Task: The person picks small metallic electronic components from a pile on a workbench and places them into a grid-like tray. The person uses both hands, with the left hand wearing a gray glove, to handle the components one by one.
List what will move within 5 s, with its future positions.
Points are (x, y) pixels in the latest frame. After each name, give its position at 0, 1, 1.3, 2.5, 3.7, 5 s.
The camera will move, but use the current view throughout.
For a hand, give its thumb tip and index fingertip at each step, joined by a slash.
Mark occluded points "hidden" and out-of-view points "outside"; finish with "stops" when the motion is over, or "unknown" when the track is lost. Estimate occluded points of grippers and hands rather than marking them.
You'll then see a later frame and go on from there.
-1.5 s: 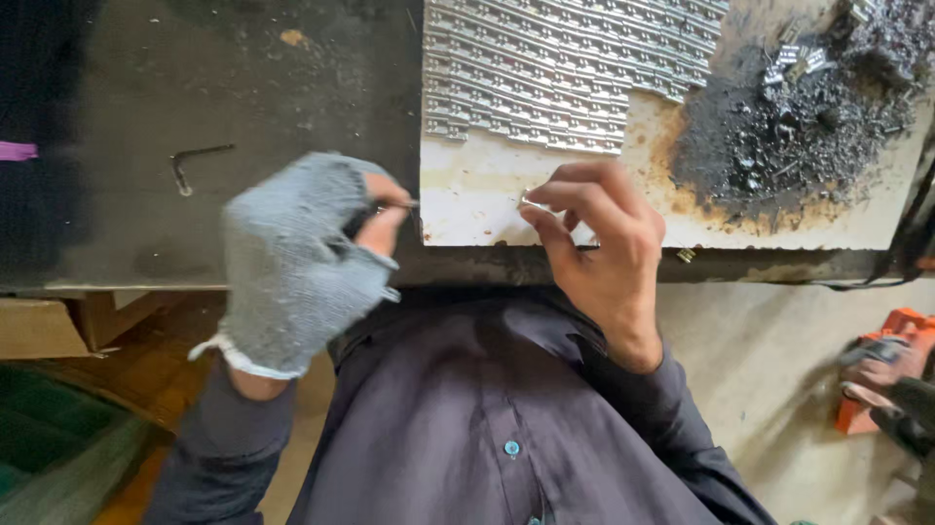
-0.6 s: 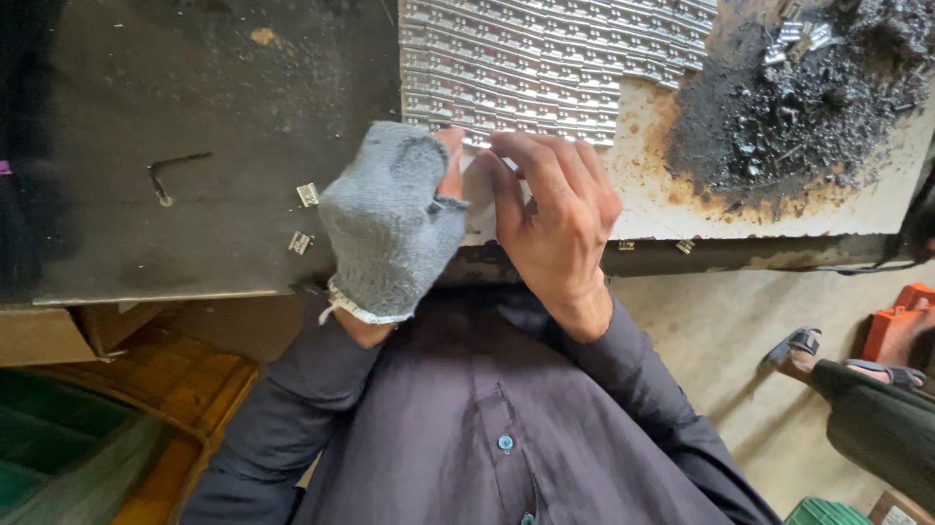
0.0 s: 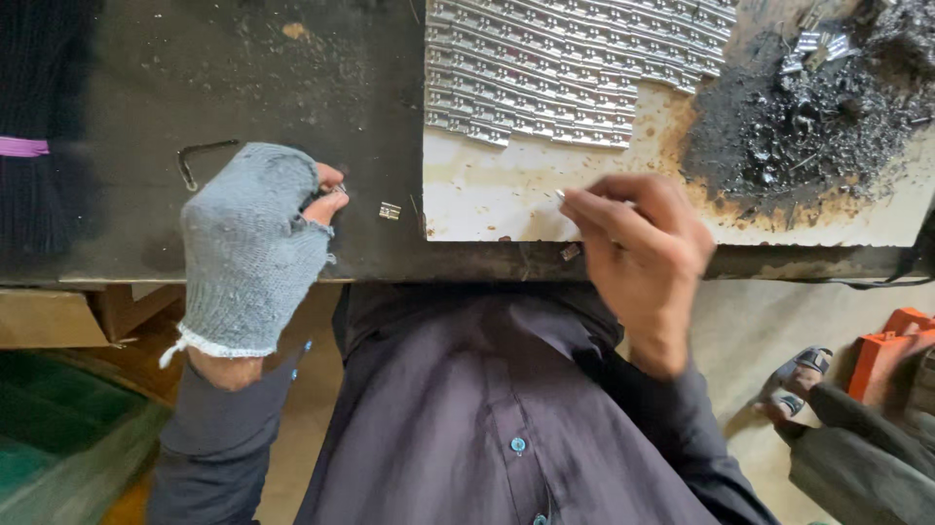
small metal clip: (339, 190) (508, 140) (514, 137) (514, 137) hidden hidden
small metal clip: (319, 235) (319, 235) (308, 230) (269, 215) (559, 153) (556, 146)
small metal clip: (389, 211) (389, 211) (389, 211) (389, 211) (389, 211) (423, 242)
small metal clip: (561, 194) (529, 143) (528, 140) (528, 140) hidden hidden
small metal clip: (570, 252) (570, 252) (570, 252) (599, 184) (576, 156) (577, 148)
left hand: (341, 190)/(332, 177) (506, 164)/(506, 139) (464, 176)/(449, 162) (274, 229)/(255, 211) (537, 166)/(545, 140) (414, 244)/(410, 229)
right hand: (570, 205)/(569, 191) (541, 161)/(550, 134) (585, 194)/(591, 180) (585, 191)/(597, 178) (570, 163)/(611, 124) (678, 259)/(684, 249)

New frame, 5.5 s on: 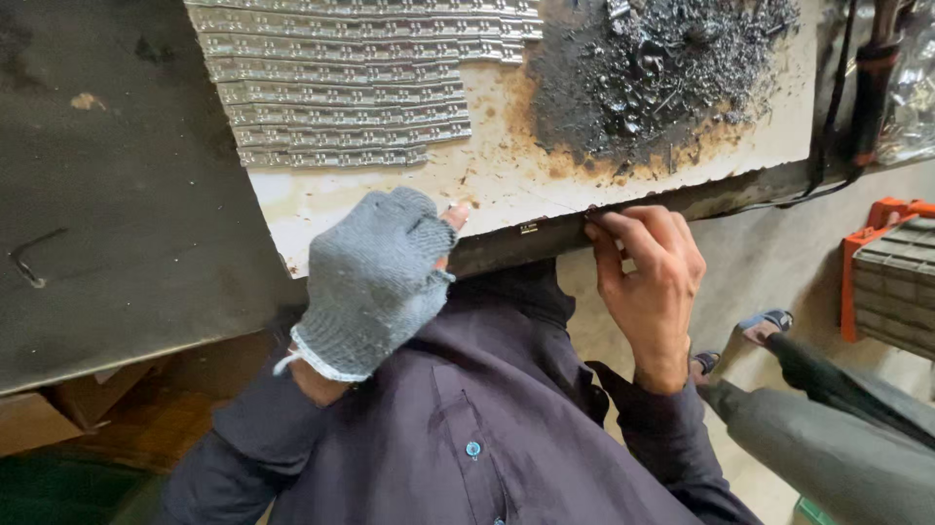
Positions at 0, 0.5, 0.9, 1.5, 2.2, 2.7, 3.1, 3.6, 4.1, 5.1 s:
small metal clip: (465, 207) (454, 170) (444, 155) (423, 140) hidden hidden hidden hidden hidden hidden
small metal clip: (590, 216) (473, 168) (454, 155) (445, 136) hidden hidden hidden hidden hidden hidden
small metal clip: (527, 227) (527, 227) (527, 227) (527, 227) (508, 215) (495, 207) (507, 212) (499, 177) (490, 178) hidden
clear plastic bag of clips: (912, 102) (912, 102) (912, 102) (912, 102) (912, 102) (912, 102) outside outside outside outside
left hand: (446, 245)/(459, 223) (445, 183)/(440, 172) (444, 192)/(441, 151) (432, 201)/(428, 178) (485, 236)/(505, 202) (477, 220)/(487, 191) (487, 216)/(493, 198) (475, 211)/(497, 172) (479, 194)/(479, 186) (476, 178)/(492, 147)
right hand: (597, 226)/(603, 217) (505, 185)/(484, 159) (488, 177)/(471, 148) (562, 204)/(566, 189) (514, 237)/(514, 217) (823, 140)/(831, 112) outside unknown

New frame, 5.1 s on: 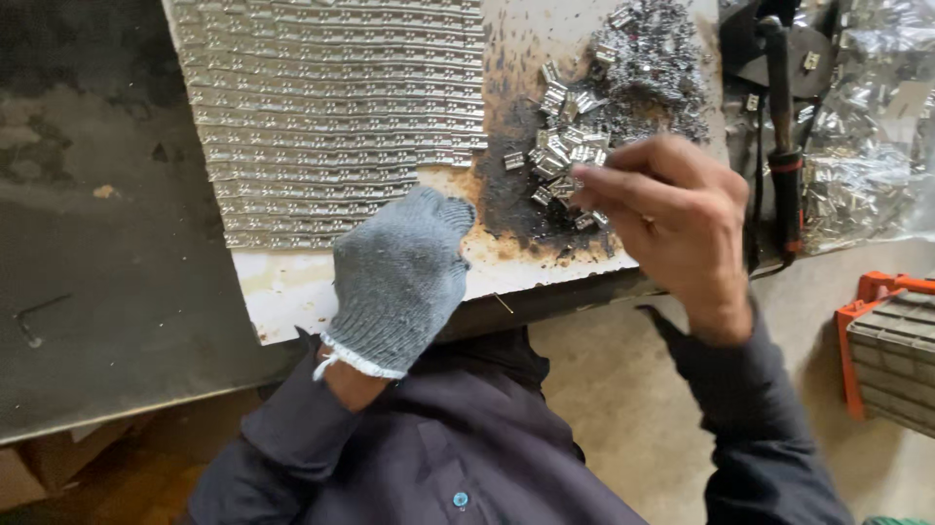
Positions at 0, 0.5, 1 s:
left hand: (452, 251)/(465, 225) (456, 230)/(442, 213) (441, 227)/(433, 204)
right hand: (573, 187)/(569, 167) (503, 220)/(497, 205) (514, 185)/(522, 162)

